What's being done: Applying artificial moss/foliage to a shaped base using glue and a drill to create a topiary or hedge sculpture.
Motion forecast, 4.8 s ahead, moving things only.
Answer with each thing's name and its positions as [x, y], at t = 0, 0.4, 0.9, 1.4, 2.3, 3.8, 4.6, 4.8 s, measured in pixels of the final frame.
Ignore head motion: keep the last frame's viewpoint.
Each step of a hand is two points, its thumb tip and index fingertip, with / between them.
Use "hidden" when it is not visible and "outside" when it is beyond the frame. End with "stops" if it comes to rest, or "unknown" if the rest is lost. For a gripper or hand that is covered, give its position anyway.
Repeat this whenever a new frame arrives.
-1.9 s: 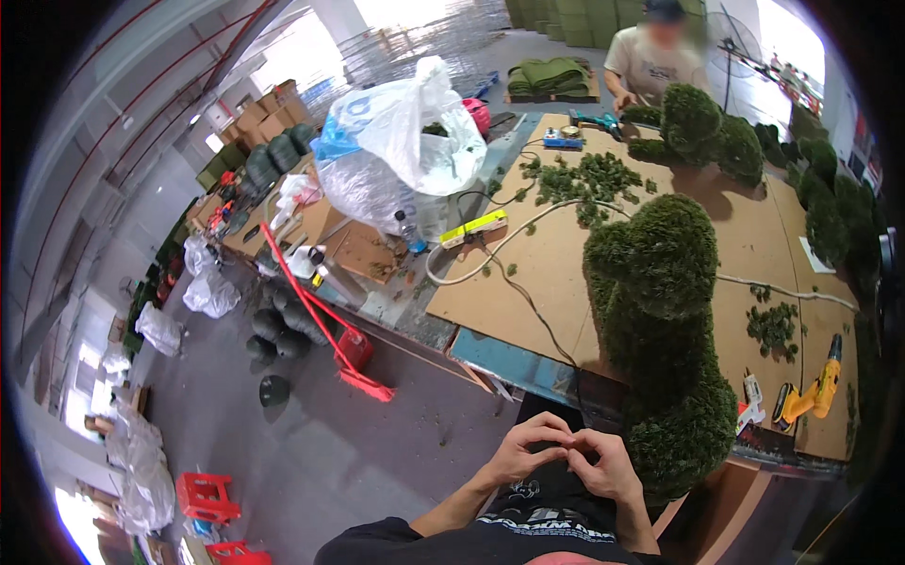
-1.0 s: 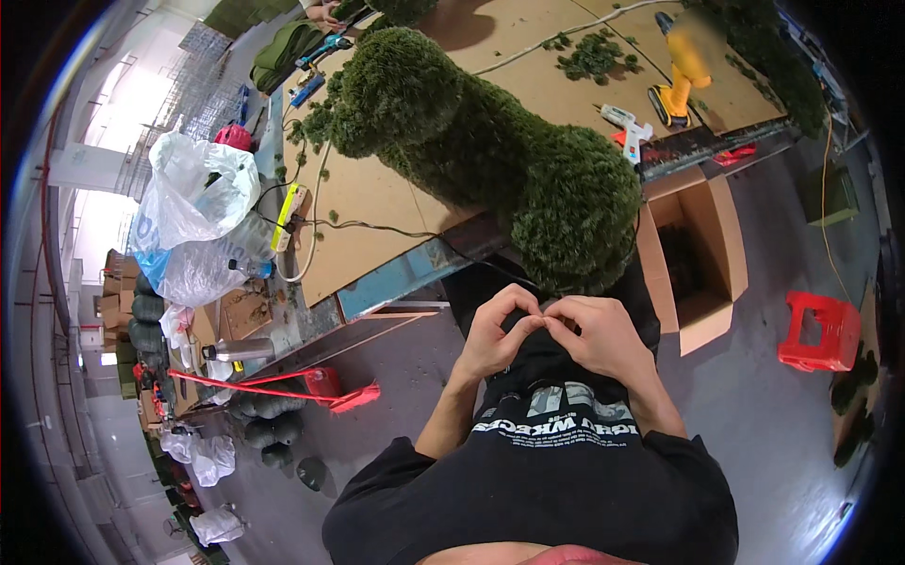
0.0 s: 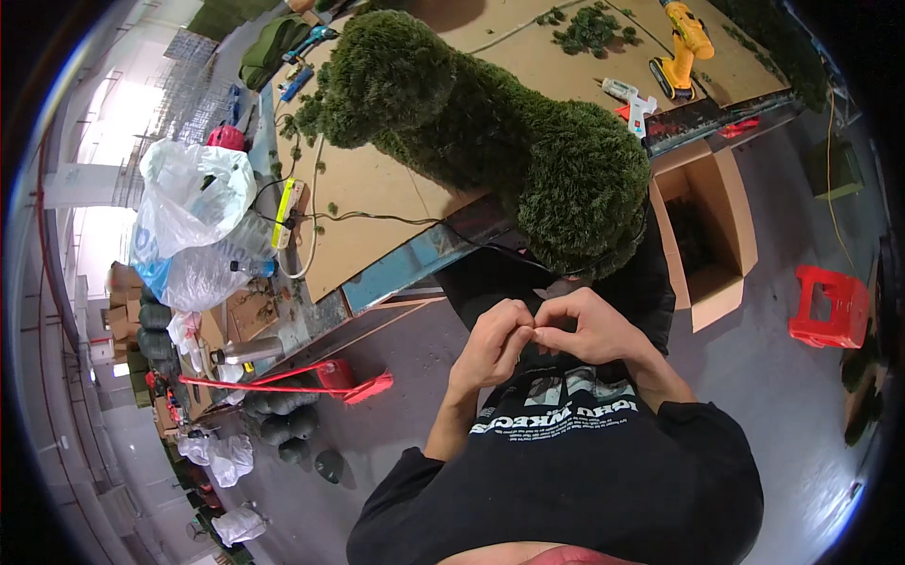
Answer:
green moss animal topiary: [488, 127] [488, 127] [488, 127] [488, 127] [491, 138] [456, 137] [400, 164] [400, 167]
left hand: [532, 331]/[527, 333] [535, 311]/[528, 307] [505, 266]/[502, 257] [496, 241]/[497, 234] [565, 286]/[554, 263] [502, 288]/[502, 268] [374, 308]/[379, 292] [373, 312]/[380, 295]
right hand: [537, 335]/[539, 337] [534, 301]/[534, 311] [560, 229]/[550, 237] [676, 189]/[666, 192] [658, 192]/[649, 197] [651, 189]/[633, 192] [524, 207]/[509, 194] [519, 148]/[504, 144]

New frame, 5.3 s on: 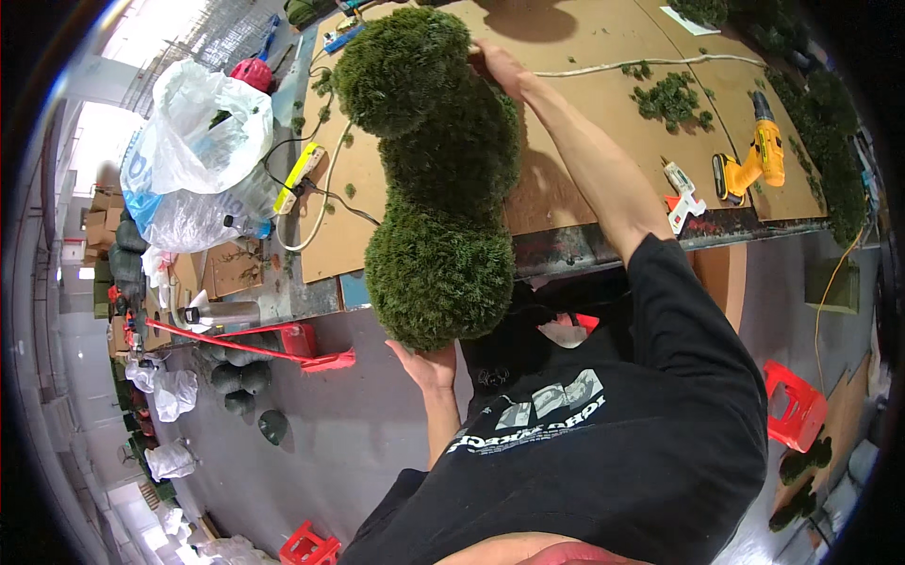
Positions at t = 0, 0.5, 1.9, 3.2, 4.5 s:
green moss animal topiary: [445, 167] [440, 201] [469, 231] [429, 224] [438, 227]
right hand: [473, 39]/[455, 54] [497, 65]/[488, 60] [538, 119]/[531, 141] [503, 198]/[515, 160] [549, 187]/[545, 147]

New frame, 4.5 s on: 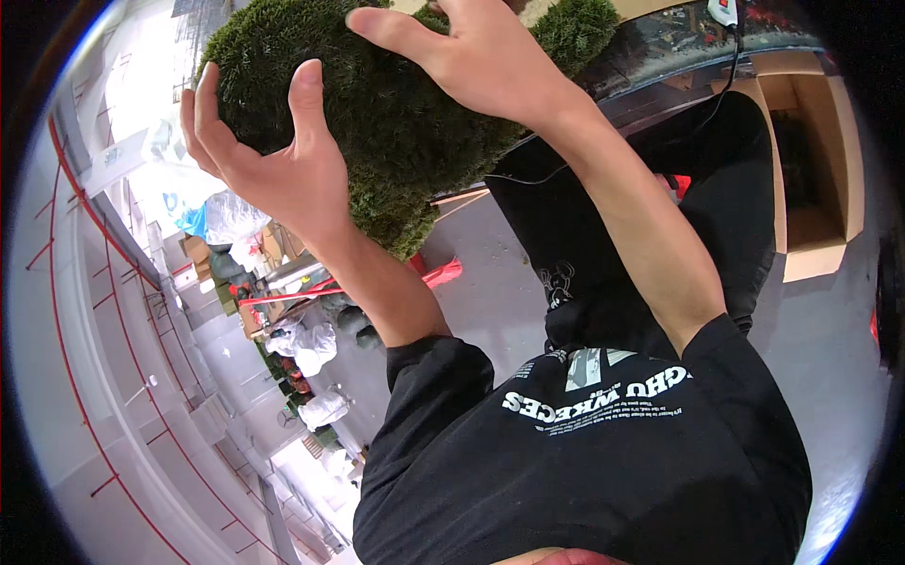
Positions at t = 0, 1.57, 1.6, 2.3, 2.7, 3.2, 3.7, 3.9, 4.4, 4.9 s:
green moss animal topiary: [403, 120] [377, 132] [376, 135] [370, 133] [361, 106] [356, 101] [383, 75] [393, 70] [388, 72] [376, 49]
left hand: [318, 58]/[217, 70] [306, 78]/[295, 69] [308, 78]/[298, 69] [301, 78]/[287, 73] [288, 79]/[290, 56] [281, 76]/[282, 55] [274, 79]/[259, 65] [278, 67]/[277, 50] [272, 76]/[278, 55] [271, 77]/[274, 52]
right hand: [358, 16]/outside [337, 40]/[340, 21] [338, 50]/[338, 34] [354, 107]/[318, 72] [362, 126]/[314, 82] [362, 125]/[326, 81] [343, 182]/[311, 87] [335, 179]/[311, 86] [309, 177]/[307, 100] [313, 138]/[328, 93]

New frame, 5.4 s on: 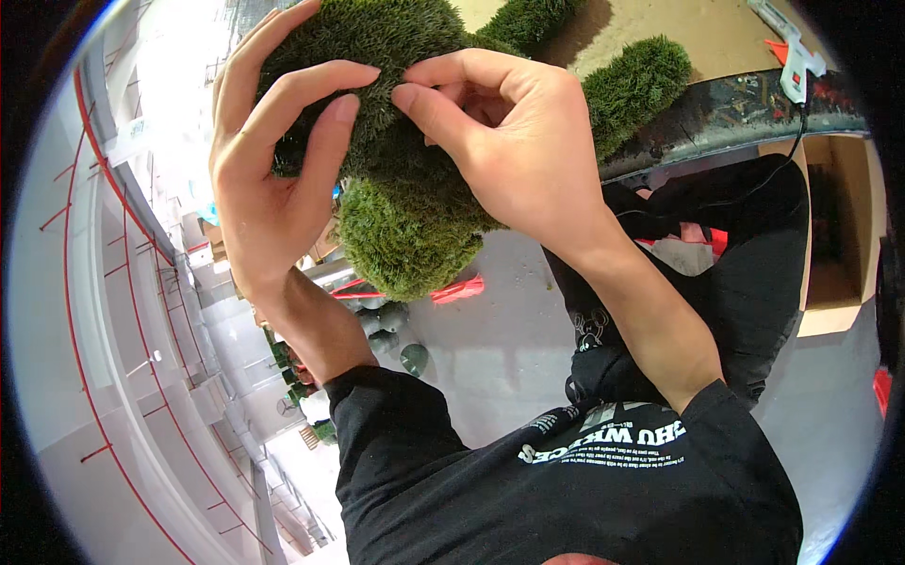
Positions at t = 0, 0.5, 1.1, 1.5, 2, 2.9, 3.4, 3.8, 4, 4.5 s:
green moss animal topiary: [403, 148] [405, 150] [409, 156] [413, 148] [410, 149] [407, 148] [420, 145] [427, 119] stops
small green foliage sprig: hidden hidden hidden hidden hidden hidden [466, 116] [504, 200] [517, 209] [516, 234]
left hand: [352, 97]/[361, 65] [350, 79]/[349, 50] [334, 82]/[338, 64] [309, 74]/[303, 38] [231, 41]/[270, 12] [260, 30]/[297, 4] [261, 34]/[284, 0] [414, 207]/[374, 174] [518, 223]/[475, 175] [513, 233]/[484, 212]
right hand: [404, 101]/[407, 92] [417, 93]/[410, 83] [400, 79]/[420, 95] [396, 69]/[420, 82] [405, 73]/[426, 84] [404, 64]/[421, 80] [482, 109]/[482, 93] [517, 189]/[511, 168] [524, 206]/[516, 185] [535, 233]/[518, 192]

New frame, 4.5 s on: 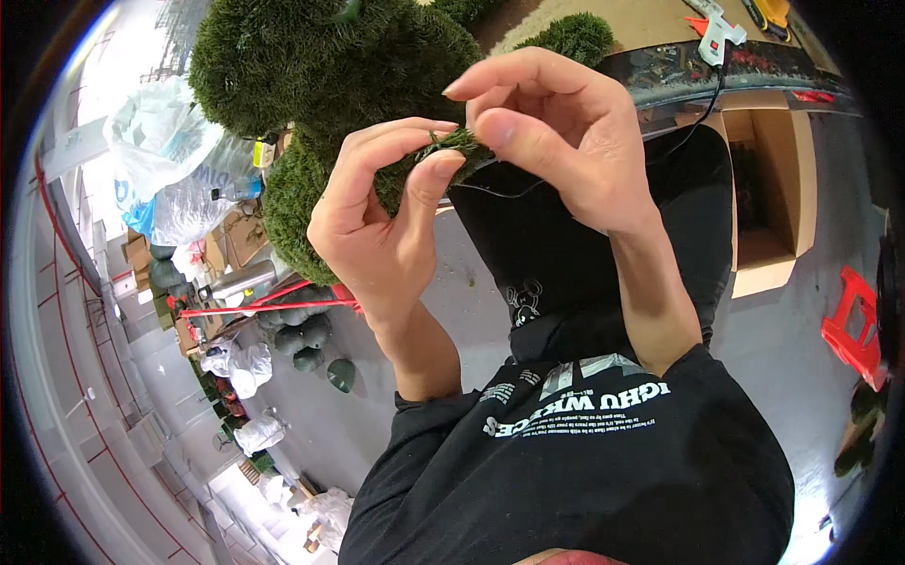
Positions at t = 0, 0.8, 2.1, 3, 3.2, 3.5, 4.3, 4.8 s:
green moss animal topiary: [361, 92] [361, 92] [383, 81] [385, 72] [349, 128] stops
left hand: [448, 152]/[419, 132] [372, 153]/[351, 137] [300, 15]/outside [287, 18]/outside [287, 17]/outside [297, 13]/outside [292, 13]/outside [290, 14]/outside
right hand: [474, 130]/[455, 102] [405, 115]/[398, 100] [332, 156]/[336, 45] [347, 137]/[328, 44] [372, 73]/[365, 46] outside [345, 10]/[403, 17] [331, 2]/[404, 10]

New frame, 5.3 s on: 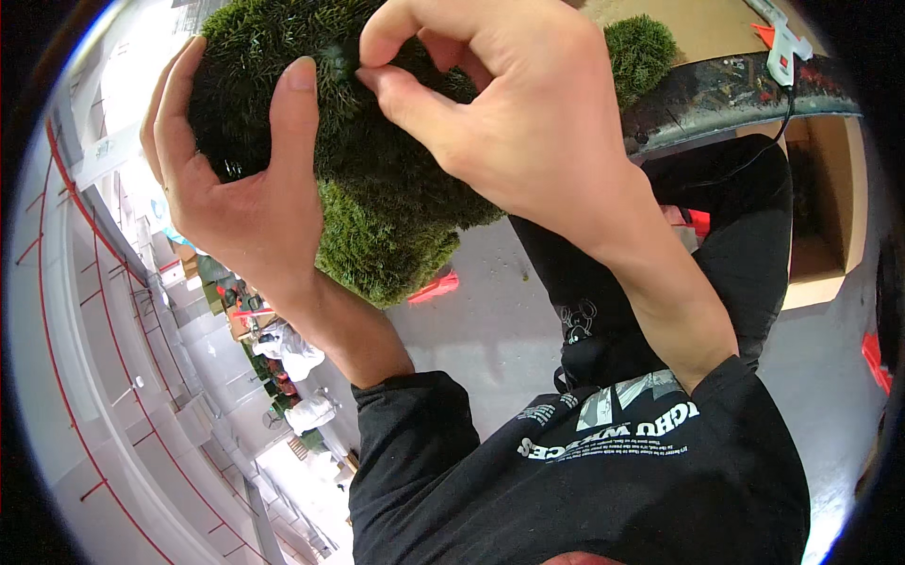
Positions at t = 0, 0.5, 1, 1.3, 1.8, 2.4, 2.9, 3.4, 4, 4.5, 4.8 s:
green moss animal topiary: [393, 162] [395, 172] [397, 167] [408, 157] [409, 162] [401, 175] [412, 149] [448, 123] [447, 120] [412, 128] [385, 154]
left hand: [302, 65]/[207, 50] [300, 56]/[216, 43] [306, 51]/[218, 41] [318, 59]/[219, 36] [316, 58]/[220, 28] [314, 63]/[220, 34] [312, 69]/[207, 46] [287, 69]/[203, 43] [281, 72]/[202, 40] [309, 74]/[216, 34] [311, 77]/[213, 44]
right hand: [387, 66]/[407, 45] [372, 63]/[376, 44] [373, 65]/[373, 51] [361, 66]/[371, 45] [359, 64]/[365, 43] [388, 70]/[387, 53] [614, 206]/[627, 203] [772, 284]/[772, 280] [807, 284]/[814, 263] unknown

